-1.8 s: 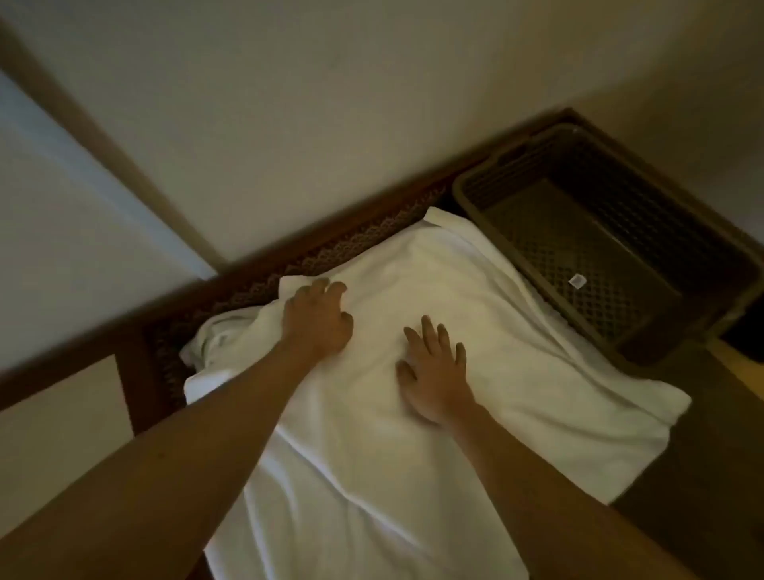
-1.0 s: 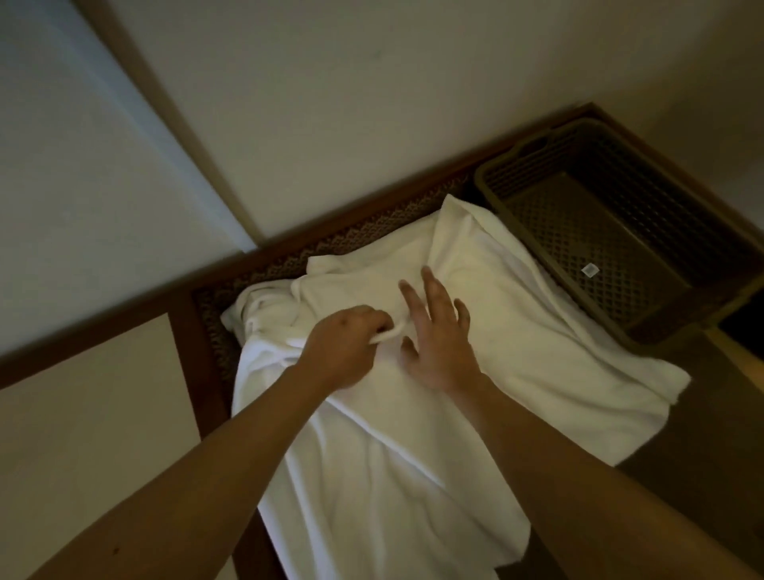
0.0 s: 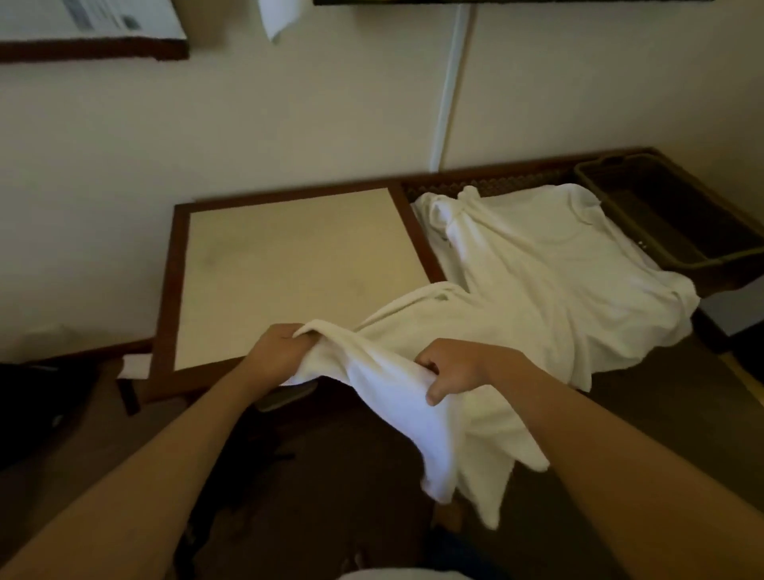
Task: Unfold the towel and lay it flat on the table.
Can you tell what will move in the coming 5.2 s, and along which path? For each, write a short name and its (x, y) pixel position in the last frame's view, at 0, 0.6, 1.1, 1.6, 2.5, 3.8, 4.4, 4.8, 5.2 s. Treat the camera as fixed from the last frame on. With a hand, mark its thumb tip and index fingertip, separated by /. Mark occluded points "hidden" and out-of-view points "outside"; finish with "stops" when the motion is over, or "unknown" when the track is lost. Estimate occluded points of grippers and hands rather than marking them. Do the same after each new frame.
white towel: (430, 395) (323, 427) (322, 441) (342, 465) (367, 487) (358, 475) (357, 490) (356, 487) (360, 498)
left hand: (318, 332)/(317, 349) (216, 372)/(224, 381) (216, 391)/(221, 406) (327, 432)/(333, 416) (334, 493)/(336, 471) (346, 436)/(342, 406) (358, 427)/(359, 387) (357, 410)/(353, 409) (359, 409)/(357, 412)
right hand: (426, 401)/(434, 387) (358, 387)/(369, 395) (418, 397)/(422, 392) (349, 401)/(344, 408) (365, 400)/(369, 408) (379, 401)/(378, 413) (374, 418)/(374, 396) (375, 415)/(369, 397) (367, 419)/(372, 392)

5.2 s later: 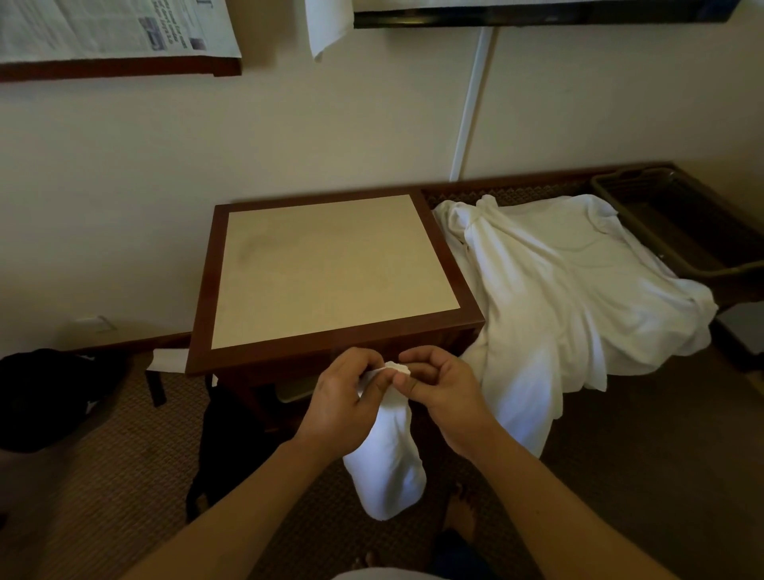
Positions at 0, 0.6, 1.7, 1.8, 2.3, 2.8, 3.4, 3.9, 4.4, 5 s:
white towel: (386, 448) (390, 446) (378, 453) (378, 453) (398, 433) (403, 410) (383, 427) (391, 423) (410, 429) (428, 429)
left hand: (386, 373)/(385, 374) (394, 377)/(394, 382) (389, 384)/(394, 380) (390, 386)/(393, 380) (389, 397)/(392, 408) (359, 414)/(366, 401) (347, 394)/(349, 383) (305, 401)/(314, 401) (374, 374)/(381, 377) (380, 422)/(380, 432)
right hand: (394, 377)/(398, 359) (398, 375)/(404, 360) (399, 370)/(395, 351) (400, 370)/(396, 357) (423, 339)/(410, 325) (423, 314)/(412, 297) (400, 347)/(387, 331) (485, 313)/(475, 292) (414, 367)/(412, 332) (455, 359)/(440, 358)

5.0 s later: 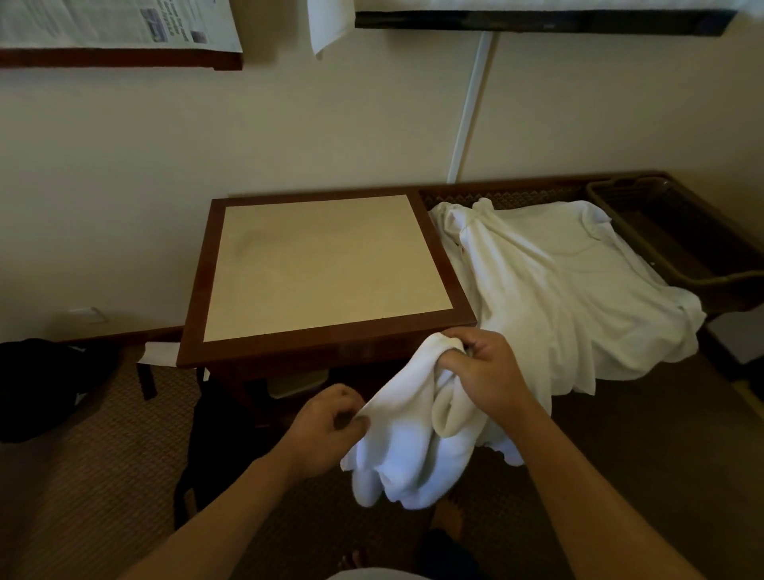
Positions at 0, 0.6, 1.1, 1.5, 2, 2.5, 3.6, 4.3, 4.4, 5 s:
white towel: (415, 425) (454, 406) (428, 415) (400, 413) (419, 404) (433, 407) (365, 400) (351, 384) (351, 381) (355, 364)
left hand: (369, 417)/(368, 427) (425, 450)/(427, 441) (413, 395)/(404, 404) (299, 391)/(299, 387) (297, 415)/(299, 410) (310, 447)/(311, 449) (240, 376)/(252, 362) (225, 346)/(231, 341) (224, 345)/(232, 343) (265, 308)/(261, 315)
right hand: (444, 356)/(429, 355) (479, 347)/(464, 340) (454, 350)/(443, 342) (514, 309)/(503, 302) (535, 291)/(524, 281) (521, 287)/(507, 281) (499, 329)/(499, 314) (487, 333)/(487, 321) (486, 329)/(487, 318) (517, 289)/(519, 284)

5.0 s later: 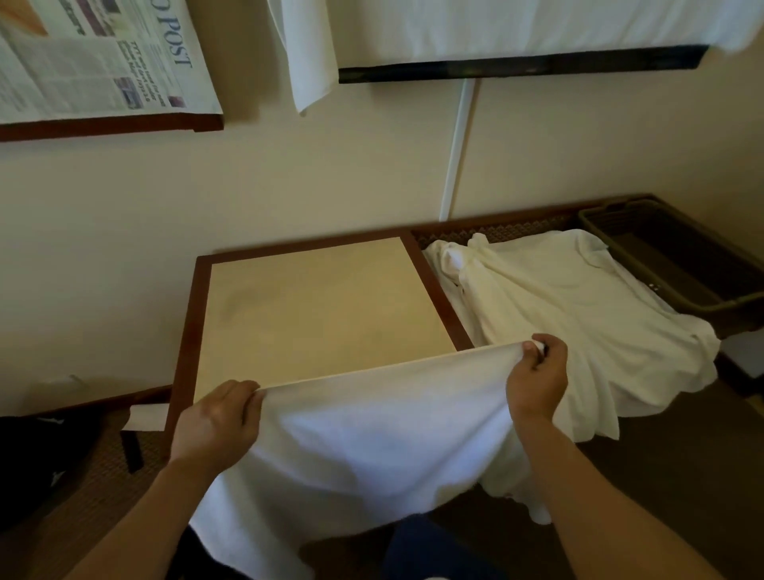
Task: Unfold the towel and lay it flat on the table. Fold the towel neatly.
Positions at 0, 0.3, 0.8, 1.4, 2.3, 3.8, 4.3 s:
white towel: (364, 448) (351, 358) (342, 293) (332, 290) (324, 305) (327, 322) (318, 328)
left hand: (259, 391)/(254, 396) (265, 281)/(256, 293) (283, 238)/(277, 243) (286, 239)/(276, 248) (210, 248)/(205, 248) (229, 394)/(198, 384) (339, 367)/(325, 346)
right hand: (534, 346)/(535, 339) (483, 256)/(485, 255) (425, 220)/(425, 222) (337, 239)/(336, 233) (295, 256)/(303, 242) (326, 373)/(331, 346) (448, 345)/(464, 330)

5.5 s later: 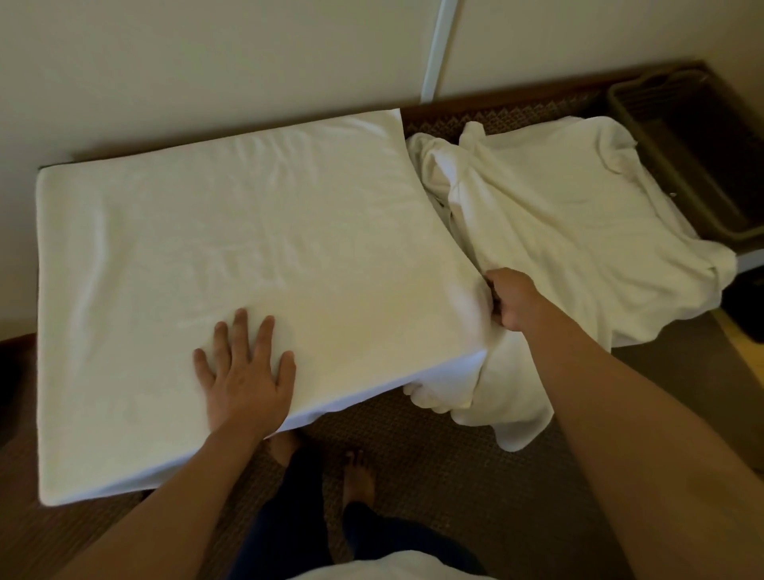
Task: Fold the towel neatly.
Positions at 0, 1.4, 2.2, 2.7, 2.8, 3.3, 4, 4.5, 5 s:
white towel: (257, 299) (268, 281) (254, 276) (267, 250) (269, 244) (278, 232) (266, 249) (263, 271) (224, 279)
left hand: (284, 353)/(262, 320) (218, 293)/(203, 260) (93, 190)/(57, 176) (230, 168)/(208, 149) (231, 166)/(208, 149) (231, 165)/(209, 148) (125, 183)/(92, 166) (81, 186)/(45, 171) (29, 194)/(31, 200)
right hand: (481, 280)/(476, 282) (247, 263)/(257, 228) (247, 245)/(255, 211) (364, 130)/(385, 117) (389, 112)/(406, 118) (388, 98)/(394, 101) (303, 157)/(314, 135) (187, 213)/(224, 188) (19, 322)/(50, 296)

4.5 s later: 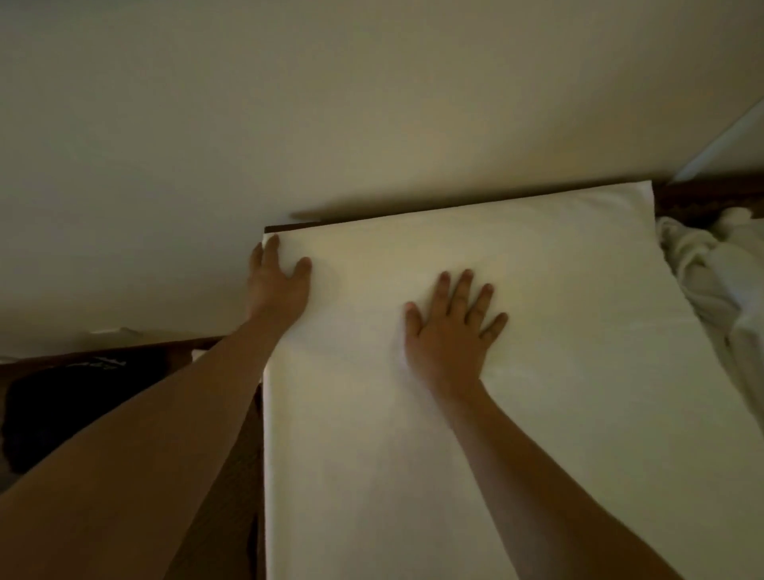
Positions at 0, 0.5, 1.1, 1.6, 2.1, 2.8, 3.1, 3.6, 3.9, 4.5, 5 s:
white towel: (489, 389) (470, 412) (489, 449) (547, 412) (566, 341) (546, 331) (569, 341) (584, 359) (587, 377) (586, 383) (569, 385)
left hand: (305, 258)/(271, 236) (265, 268)/(260, 270) (211, 227)/(215, 210) (544, 167)/(529, 150) (519, 227)/(514, 207) (453, 210)/(430, 210) (460, 240)/(428, 232) (465, 257)/(445, 278) (467, 300)/(459, 328) (509, 304)/(480, 274) (507, 310)/(465, 279)
right hand: (414, 306)/(450, 277) (249, 420)/(279, 394) (240, 381)/(238, 409) (624, 293)/(620, 333) (633, 234)/(633, 249) (614, 182)/(616, 191) (631, 208)/(641, 208) (652, 235)/(658, 232) (662, 272)/(670, 259) (619, 272)/(611, 243) (628, 271)/(631, 237)

